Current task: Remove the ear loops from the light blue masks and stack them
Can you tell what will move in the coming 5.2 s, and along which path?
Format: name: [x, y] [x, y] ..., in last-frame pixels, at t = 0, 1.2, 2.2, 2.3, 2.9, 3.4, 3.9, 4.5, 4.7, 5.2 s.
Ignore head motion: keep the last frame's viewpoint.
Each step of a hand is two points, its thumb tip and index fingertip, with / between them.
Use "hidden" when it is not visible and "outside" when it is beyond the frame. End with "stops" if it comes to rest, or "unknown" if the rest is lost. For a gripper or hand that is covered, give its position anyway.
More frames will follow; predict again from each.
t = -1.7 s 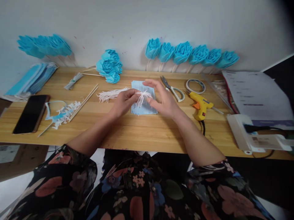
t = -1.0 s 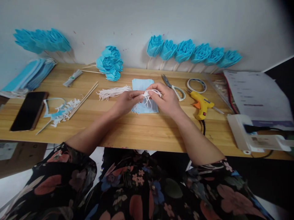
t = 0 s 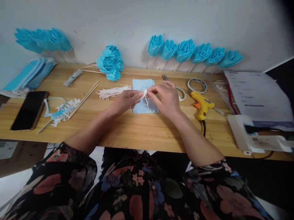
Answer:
small bunch of white ear loops: [145, 94] [146, 94] [143, 92] [143, 92] [143, 97] [147, 93] [146, 91] [124, 86] [126, 86] [131, 83]
left hand: [146, 94]/[140, 104] [144, 92]/[144, 96] [145, 93]/[141, 100] [144, 93]/[142, 100] [143, 98]/[138, 106] [143, 95]/[143, 103] [139, 92]/[137, 100] [123, 81]/[124, 88] [125, 82]/[127, 89] [124, 79]/[124, 84]
right hand: [149, 92]/[148, 96] [147, 94]/[145, 95] [149, 92]/[147, 96] [148, 92]/[146, 97] [146, 95]/[145, 102] [156, 89]/[154, 94] [161, 87]/[159, 92] [160, 84]/[162, 90] [154, 82]/[153, 75] [125, 71]/[121, 80]

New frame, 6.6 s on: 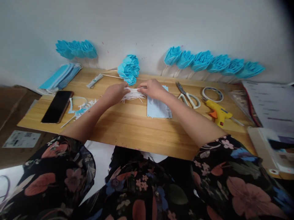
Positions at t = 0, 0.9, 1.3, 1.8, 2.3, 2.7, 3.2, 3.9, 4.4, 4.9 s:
single white ear loop: hidden [155, 98] [154, 89] [133, 89] hidden hidden hidden hidden hidden hidden
single white ear loop: hidden hidden hidden hidden [149, 93] [159, 90] [169, 77] [135, 86] hidden hidden
left hand: [128, 90]/[127, 89] [140, 92]/[143, 90] [156, 91]/[157, 85] [129, 88]/[128, 89] [136, 97]/[136, 90] [136, 95]/[135, 96] [138, 95]/[137, 89] [126, 86]/[127, 86] [124, 89]/[125, 85] [145, 95]/[149, 91]
right hand: [138, 89]/[137, 91] [156, 101]/[156, 103] [155, 88]/[156, 89] [142, 88]/[139, 90] [151, 94]/[150, 95] [160, 84]/[158, 87] [176, 68]/[169, 68] [148, 85]/[143, 86] [167, 85]/[163, 86] [167, 97]/[168, 100]

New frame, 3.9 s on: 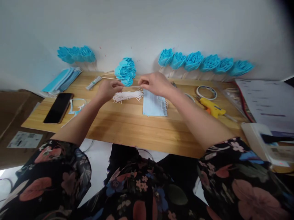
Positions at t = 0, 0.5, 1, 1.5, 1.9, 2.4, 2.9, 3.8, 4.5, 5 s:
single white ear loop: hidden hidden [163, 99] [157, 84] [133, 87] hidden hidden hidden hidden hidden
single white ear loop: hidden hidden hidden [160, 100] [160, 100] [160, 100] [158, 98] [130, 90] hidden hidden
left hand: [122, 87]/[123, 87] [120, 89]/[122, 86] [140, 95]/[144, 91] [155, 89]/[154, 91] [122, 87]/[122, 89] [117, 90]/[118, 87] [138, 95]/[143, 91] [122, 89]/[123, 91] [121, 99]/[126, 89] [125, 97]/[127, 89]
right hand: [142, 85]/[139, 87] [161, 85]/[158, 86] [162, 96]/[163, 99] [162, 74]/[161, 79] [147, 86]/[146, 89] [154, 84]/[152, 84] [159, 100]/[158, 101] [140, 90]/[137, 91] [136, 96]/[136, 93] [136, 95]/[134, 91]

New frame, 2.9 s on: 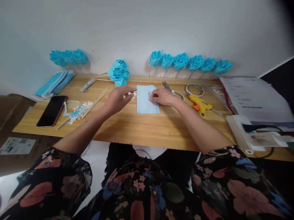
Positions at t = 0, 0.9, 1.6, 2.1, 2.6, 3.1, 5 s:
large bundle of white ear loops: [130, 95] [130, 95] [122, 94] [123, 96] [124, 95] [127, 94] [119, 93]
single white ear loop: [151, 97] [124, 90] hidden hidden hidden hidden hidden
left hand: [132, 94]/[136, 90] [116, 90]/[117, 91] [116, 99]/[120, 90] [120, 97]/[121, 90] [124, 96]/[123, 98] [123, 97]/[126, 97] unknown
right hand: [152, 99]/[152, 100] [133, 90]/[131, 91] [130, 96]/[130, 93] [130, 95]/[128, 92] [129, 96]/[130, 98] [137, 93]/[136, 95] [128, 94]/[130, 96]

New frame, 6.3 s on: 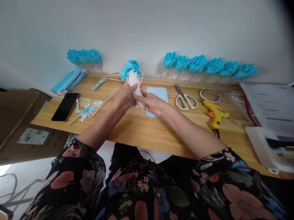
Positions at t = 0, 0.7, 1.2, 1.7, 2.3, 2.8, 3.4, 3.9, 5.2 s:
large bundle of white ear loops: [136, 89] [150, 97] [160, 91] [151, 100] [152, 104] [175, 91] [158, 105] [152, 97] [148, 90]
left hand: [140, 83]/[138, 79] [136, 85]/[134, 79] [154, 92]/[163, 97] [154, 92]/[155, 93] [147, 91]/[148, 89] [153, 88]/[158, 91] [165, 98]/[164, 98] [159, 83]/[158, 87] [150, 75]/[152, 79]
right hand: [132, 96]/[133, 96] [148, 101]/[150, 105] [153, 92]/[157, 98] [148, 109]/[150, 113] [153, 107]/[153, 113] [168, 89]/[170, 94] [152, 113]/[153, 119] [148, 114]/[153, 122] [155, 107]/[154, 111]

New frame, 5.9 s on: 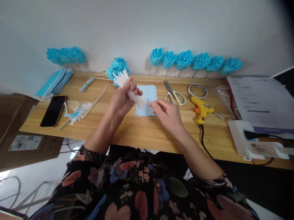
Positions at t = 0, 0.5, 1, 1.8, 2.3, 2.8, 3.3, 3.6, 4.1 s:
large bundle of white ear loops: [130, 93] [131, 95] [133, 97] [133, 96] [137, 94] [137, 95] [140, 98] [143, 103] [151, 98]
left hand: [130, 78]/[132, 79] [127, 79]/[134, 79] [132, 76]/[137, 80] [135, 78]/[137, 81] [139, 79]/[142, 76] [143, 80]/[144, 79] [144, 85]/[143, 85] [140, 90]/[142, 89] [144, 95]/[155, 101]
right hand: [150, 104]/[149, 110] [152, 106]/[148, 104] [147, 109]/[145, 107] [152, 107]/[151, 106] [148, 106]/[148, 108] [142, 106]/[151, 83] [139, 108]/[146, 115] [141, 108]/[144, 115] [144, 93]/[147, 100]

